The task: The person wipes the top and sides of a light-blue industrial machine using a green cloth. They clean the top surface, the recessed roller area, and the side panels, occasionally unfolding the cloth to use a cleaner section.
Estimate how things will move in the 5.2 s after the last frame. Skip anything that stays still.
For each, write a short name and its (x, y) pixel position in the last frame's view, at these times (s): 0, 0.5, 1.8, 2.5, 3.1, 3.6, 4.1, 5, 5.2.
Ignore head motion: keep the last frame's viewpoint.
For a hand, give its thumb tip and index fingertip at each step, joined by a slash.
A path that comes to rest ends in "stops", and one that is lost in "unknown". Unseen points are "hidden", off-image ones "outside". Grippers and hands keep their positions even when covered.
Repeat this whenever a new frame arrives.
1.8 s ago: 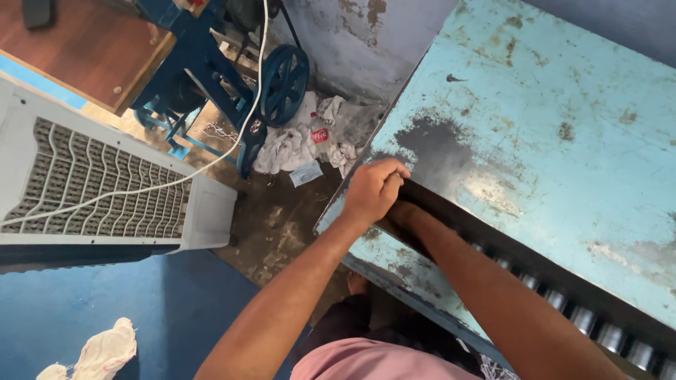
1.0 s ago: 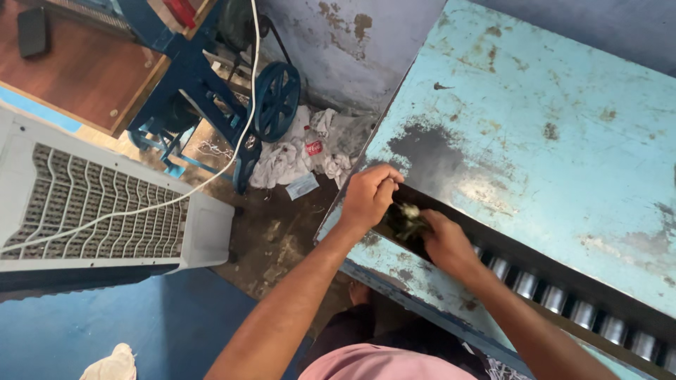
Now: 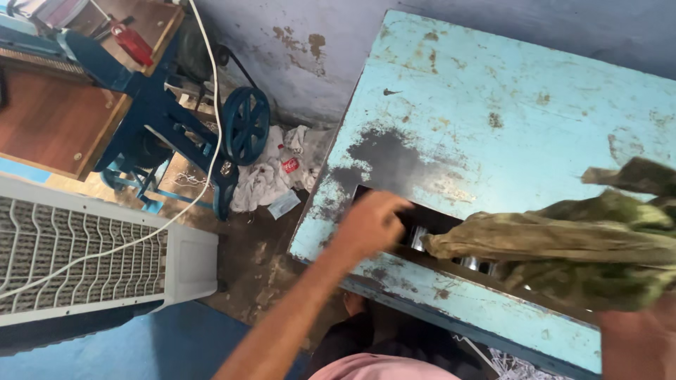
green cloth: (576, 248) (555, 299) (456, 318) (513, 304) (509, 356) (532, 373) (644, 369) outside outside
left hand: (398, 218)/(409, 204) (475, 286)/(484, 270) (420, 299)/(423, 271) (481, 297)/(473, 275) (545, 307)/(528, 278) (573, 331)/(554, 299) (622, 376)/(609, 323) outside/(660, 329) outside/(663, 329)
right hand: (665, 252)/(631, 223) (672, 275)/(628, 251) (441, 298)/(455, 285) (441, 285)/(446, 283) (484, 297)/(488, 285) (505, 310)/(512, 294) (561, 339)/(578, 316) (615, 351)/(626, 341) (614, 347)/(623, 338)

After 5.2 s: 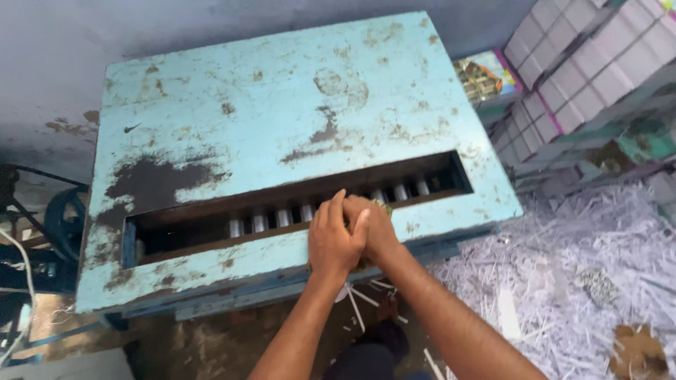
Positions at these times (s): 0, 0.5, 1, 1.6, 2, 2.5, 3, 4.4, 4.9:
green cloth: (381, 209) (380, 261) (398, 258) (426, 251) (378, 206) (411, 202) (489, 236) (498, 205) (484, 185)
left hand: (366, 213)/(342, 188) (373, 207)/(352, 192) (393, 202)/(373, 190) (421, 203)/(398, 188) (437, 203)/(412, 183) (471, 196)/(446, 176) (485, 183)/(459, 171) (505, 159)/(469, 185) (473, 144)/(451, 169)
right hand: (336, 220)/(342, 211) (345, 224)/(347, 211) (364, 225)/(363, 211) (389, 222)/(387, 209) (402, 218)/(400, 203) (436, 213)/(435, 193) (455, 206)/(452, 194) (497, 152)/(487, 146) (490, 137)/(481, 134)

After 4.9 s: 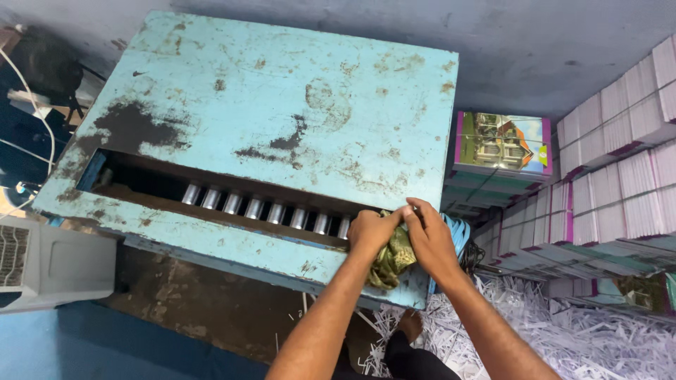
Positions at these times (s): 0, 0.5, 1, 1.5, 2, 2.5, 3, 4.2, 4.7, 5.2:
green cloth: (392, 256) (393, 252) (416, 223) (447, 219) (426, 217) (435, 227) (400, 230) (399, 230) (390, 224) (366, 222)
left hand: (405, 210)/(383, 224) (381, 203)/(386, 216) (368, 197)/(370, 215) (397, 238)/(398, 209) (395, 217)/(415, 196) (419, 306)/(452, 295) (374, 224)/(365, 215) (339, 206)/(373, 193) (318, 203)/(353, 188) (287, 200)/(326, 181)
right hand: (409, 212)/(411, 203) (401, 237)/(404, 226) (484, 187)/(476, 188) (514, 165)/(519, 162) (450, 238)/(453, 171) (454, 192)/(445, 176) (397, 237)/(396, 210) (411, 170)/(406, 166) (408, 171)/(407, 174) (409, 172)/(413, 177)

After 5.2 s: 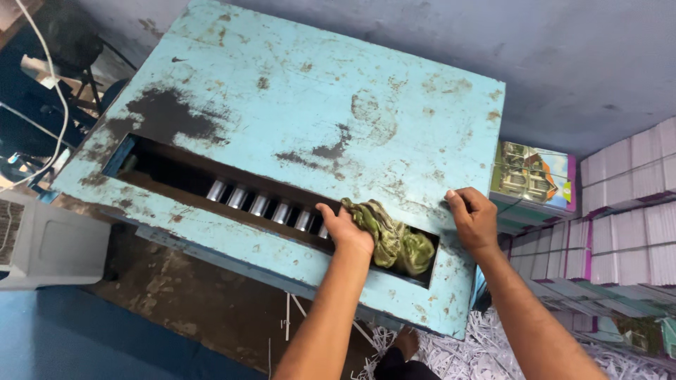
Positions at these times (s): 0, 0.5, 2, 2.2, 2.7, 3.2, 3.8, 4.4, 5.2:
green cloth: (393, 237) (370, 228) (316, 203) (312, 201) (301, 198) (278, 192) (268, 188) (263, 185) (228, 169)
left hand: (316, 206)/(356, 190) (295, 199)/(334, 184) (253, 176)/(297, 167) (247, 173)/(293, 167) (231, 168)/(277, 158) (205, 160)/(253, 150) (193, 158)/(241, 149) (187, 155)/(236, 144) (154, 146)/(199, 132)
right hand: (449, 194)/(451, 200) (445, 198)/(448, 199) (317, 182)/(323, 180) (319, 181)/(326, 181) (320, 180)/(328, 181) (323, 180)/(330, 181) (324, 181)/(332, 181) stops

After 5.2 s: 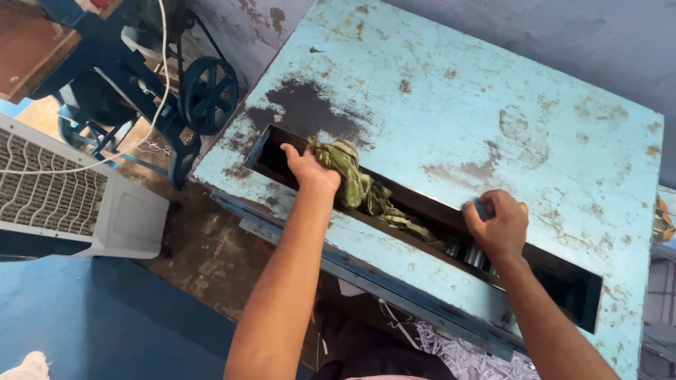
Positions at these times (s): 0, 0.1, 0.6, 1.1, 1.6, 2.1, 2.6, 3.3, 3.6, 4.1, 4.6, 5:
green cloth: (349, 174) (345, 172) (320, 165) (315, 164) (303, 144) (184, 133) (88, 208) (30, 228) (43, 227) (33, 234) (6, 221) (30, 232)
left hand: (282, 144)/(320, 132) (287, 139)/(316, 130) (296, 151)/(288, 134) (298, 160)/(287, 135) (275, 144)/(274, 113) (86, 136)/(102, 78) (19, 190)/(20, 175) outside outside (9, 281)/(4, 281) outside outside
right hand: (467, 206)/(482, 204) (467, 206)/(482, 204) (469, 204)/(484, 204) (471, 202)/(483, 209) (402, 179)/(414, 167) (262, 147)/(256, 138) (166, 185)/(140, 166) (69, 192)/(66, 185) (67, 193)/(49, 168) (59, 186)/(44, 184) (23, 135)/(10, 128) (40, 144)/(45, 136)

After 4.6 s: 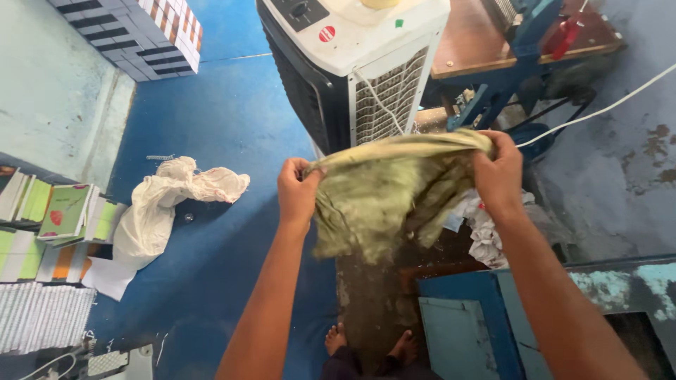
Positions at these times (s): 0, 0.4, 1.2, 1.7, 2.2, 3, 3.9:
green cloth: (391, 190) (388, 205) (373, 221) (368, 244) (419, 168) (384, 253) (376, 225)
left hand: (329, 172)/(320, 170) (302, 176)/(296, 169) (361, 186)/(368, 179) (369, 212)/(373, 194) (362, 199)/(358, 188) (378, 220)/(372, 203) (373, 218)/(364, 201)
right hand: (467, 150)/(463, 135) (464, 161)/(466, 154) (424, 197)/(437, 169) (394, 216)/(389, 204) (451, 137)/(446, 127) (403, 208)/(399, 202) (386, 197)/(379, 185)

